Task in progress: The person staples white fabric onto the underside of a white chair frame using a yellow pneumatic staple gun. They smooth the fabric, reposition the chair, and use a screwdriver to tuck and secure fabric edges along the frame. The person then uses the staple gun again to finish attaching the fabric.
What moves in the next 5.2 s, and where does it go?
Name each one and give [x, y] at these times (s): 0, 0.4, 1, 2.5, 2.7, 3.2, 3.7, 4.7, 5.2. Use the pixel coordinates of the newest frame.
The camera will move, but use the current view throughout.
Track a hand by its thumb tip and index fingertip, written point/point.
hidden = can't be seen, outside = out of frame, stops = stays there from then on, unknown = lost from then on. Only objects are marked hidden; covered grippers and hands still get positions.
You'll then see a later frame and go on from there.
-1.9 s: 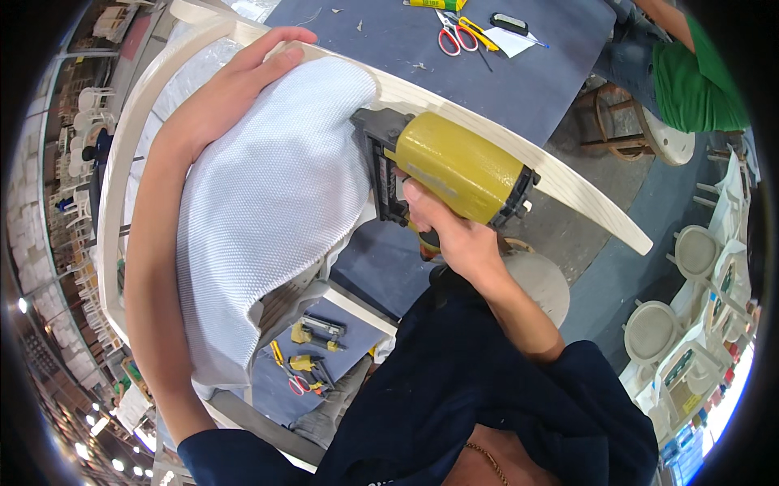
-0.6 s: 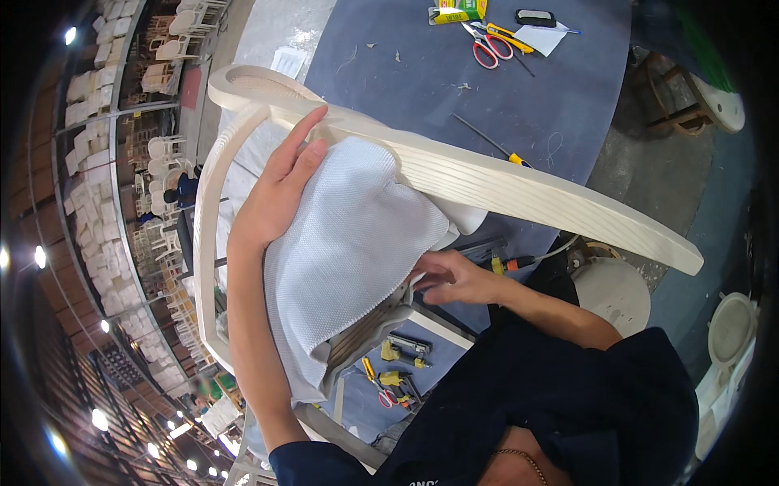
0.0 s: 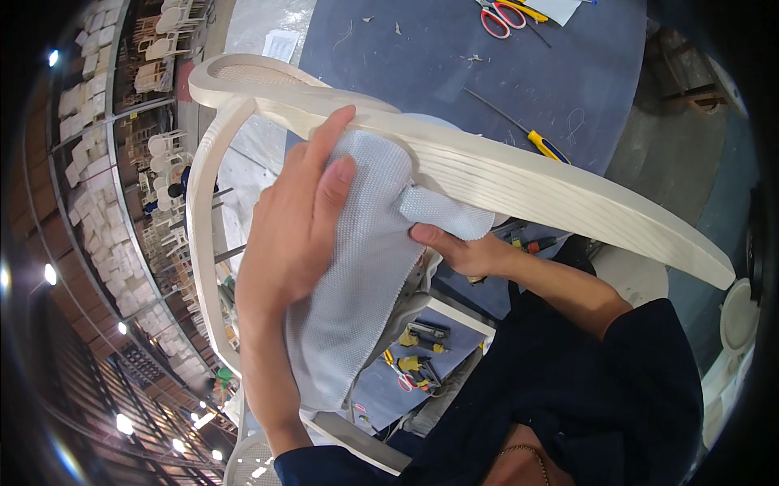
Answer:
yellow pneumatic staple gun: [489, 258] [489, 258] [484, 264] [490, 257] [488, 259] [477, 258] [432, 291] [486, 265] [490, 270]
white wooden armchair frame: [353, 249] [359, 245] [326, 292] [366, 271] [361, 275] [351, 261] [356, 258] [351, 290] [345, 308]
white woven upholstery fabric: [355, 249] [379, 216] [319, 297] [282, 314] [278, 316] [345, 263] [346, 264] [289, 321] [293, 334]
left hand: [348, 159]/[344, 120] [375, 221]/[357, 151] [390, 204]/[352, 131] [361, 230]/[350, 141] [368, 234]/[328, 153] [301, 146]/[329, 146] [304, 163]/[331, 150] [369, 246]/[316, 189] [370, 242]/[305, 194]
right hand: [409, 233]/[397, 206] [422, 232]/[413, 207] [511, 267]/[484, 250] [452, 277]/[437, 262] [464, 283]/[454, 262] [488, 278]/[470, 250] [415, 237]/[402, 225] [503, 277]/[479, 257] [509, 285]/[491, 252]

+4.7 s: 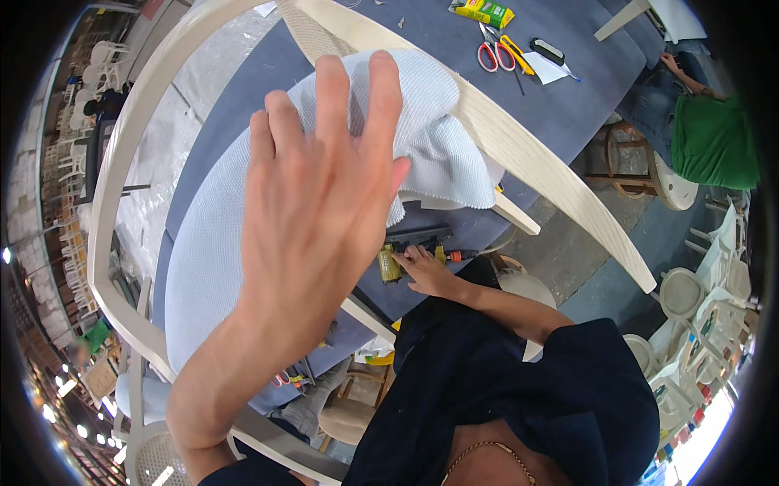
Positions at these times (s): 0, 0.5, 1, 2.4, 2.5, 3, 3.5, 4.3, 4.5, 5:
yellow pneumatic staple gun: [394, 260] [407, 262] [510, 227] [463, 242] [464, 238] [457, 255] [471, 264] [404, 285] [441, 289] [513, 367]
white wooden armchair frame: [304, 219] [288, 240] [295, 230] [289, 224] [289, 224] [289, 220] [301, 224] [286, 217] [306, 207] [306, 207]
white woven upholstery fabric: [231, 225] [226, 242] [218, 237] [309, 213] [288, 213] [308, 212] [355, 164] [339, 163] [280, 190] [280, 190]
left hand: [373, 160]/[381, 64] [378, 155]/[372, 60] [366, 157]/[380, 70] [285, 122]/[295, 79] [267, 70]/[286, 77] [297, 104]/[300, 73] [325, 194]/[330, 102] [316, 219]/[318, 107] [357, 348]/[351, 269] [470, 314]/[498, 267]
right hand: [409, 277]/[391, 250] [424, 280]/[413, 244] [455, 261]/[450, 238] [422, 261]/[424, 236] [417, 265]/[422, 246] [410, 256]/[418, 235] [416, 282]/[421, 247] [371, 301]/[376, 281] [408, 301]/[417, 279] [473, 386]/[500, 370]

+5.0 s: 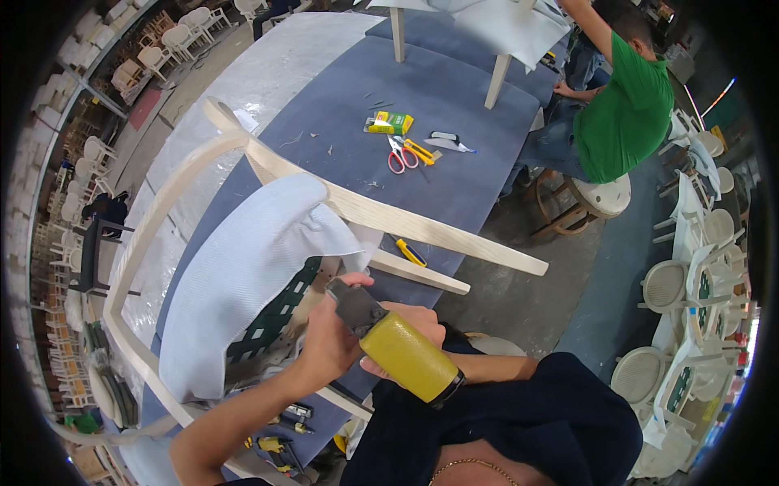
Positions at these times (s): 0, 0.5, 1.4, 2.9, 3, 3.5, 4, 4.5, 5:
yellow pneumatic staple gun: [399, 349] [478, 356] [584, 323] [560, 170] [559, 168] [557, 168] [571, 222] [562, 194] [596, 188]
strip of metal staples: hidden hidden hidden hidden [382, 114] [379, 113] [375, 98] [479, 144] [570, 204]
left hand: [370, 328]/[367, 282] [423, 335]/[403, 324] [530, 223]/[528, 229] [380, 118]/[382, 118] [378, 116]/[379, 115] [381, 119]/[378, 117] [369, 88]/[368, 89] [488, 142]/[484, 143] [572, 208]/[568, 206]
right hand: [356, 352]/[371, 337] [488, 368]/[481, 335] [574, 330]/[585, 330] outside outside outside [570, 203]/[572, 198] [565, 200]/[560, 185] [602, 203]/[593, 197]

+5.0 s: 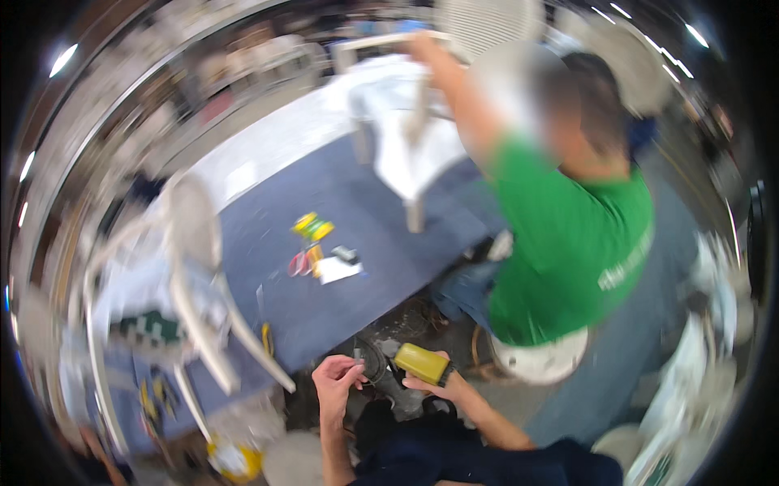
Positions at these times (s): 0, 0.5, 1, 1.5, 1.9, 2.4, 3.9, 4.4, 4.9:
yellow pneumatic staple gun: [416, 362] [325, 468] outside outside outside outside [238, 482] [194, 389] [178, 321]
white wooden armchair frame: [152, 310] [152, 310] [152, 310] [152, 310] [152, 310] [152, 310] [132, 343] [156, 320] [177, 316]
white woven upholstery fabric: [140, 289] [140, 289] [140, 289] [140, 289] [140, 289] [140, 289] [140, 289] [140, 289] [164, 301]
strip of metal staples: [359, 362] outside outside outside outside hidden hidden hidden hidden
left hand: [360, 367]/[355, 362] outside outside outside outside outside [149, 450]/[143, 447] [120, 270]/[128, 267] [169, 256]/[185, 257]
right hand: [406, 381]/[407, 370] [344, 479]/[318, 479] outside outside outside outside outside/[245, 484] [191, 401]/[200, 389] [170, 326]/[180, 320]

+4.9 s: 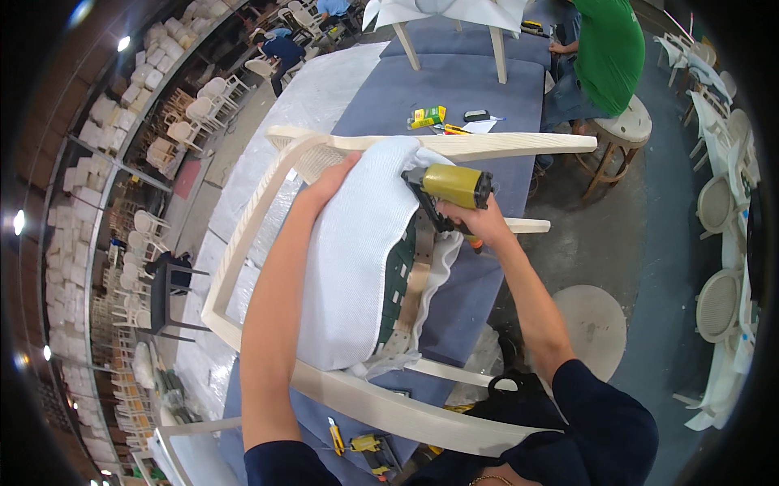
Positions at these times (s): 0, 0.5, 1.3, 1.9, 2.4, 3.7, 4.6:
yellow pneumatic staple gun: [448, 186] [440, 188] [449, 186] [447, 177] [443, 187] [441, 207] [433, 220]
white woven upholstery fabric: [353, 249] [345, 256] [343, 254] [345, 271] [346, 271] [347, 260] [357, 276]
left hand: [356, 152]/[362, 161] [371, 163]/[351, 152] [360, 148]/[362, 158] [394, 178]/[370, 156] [389, 188]/[374, 154] [360, 182]/[342, 178] [377, 219]/[363, 176]
right hand: [438, 208]/[442, 193] [431, 208]/[433, 189] [435, 209]/[439, 205] [434, 198]/[438, 198] [429, 210]/[428, 204] [425, 230]/[424, 221] [419, 244]/[417, 225]

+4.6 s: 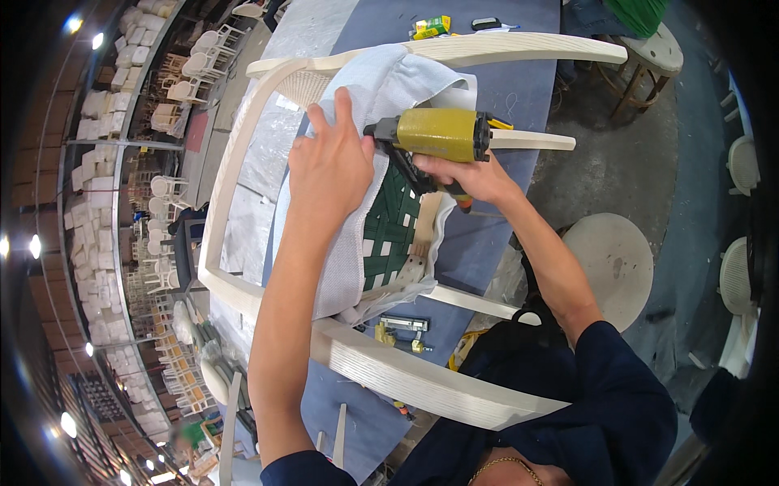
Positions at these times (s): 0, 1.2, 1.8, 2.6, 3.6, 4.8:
yellow pneumatic staple gun: [431, 136] [434, 158] [437, 156] [429, 201] [422, 196] [419, 242]
white woven upholstery fabric: [353, 207] [345, 200] [369, 227] [346, 184] [353, 210] [324, 204]
left hand: [363, 142]/[341, 95] [320, 135]/[305, 127] [357, 162]/[330, 126] [335, 203]/[309, 147] [336, 192]/[303, 165] [277, 205]/[281, 197]
right hand: [415, 166]/[414, 143] [415, 184]/[415, 161] [413, 187]/[414, 171] [406, 229]/[405, 204] [402, 228]/[401, 202] [394, 272]/[393, 250]

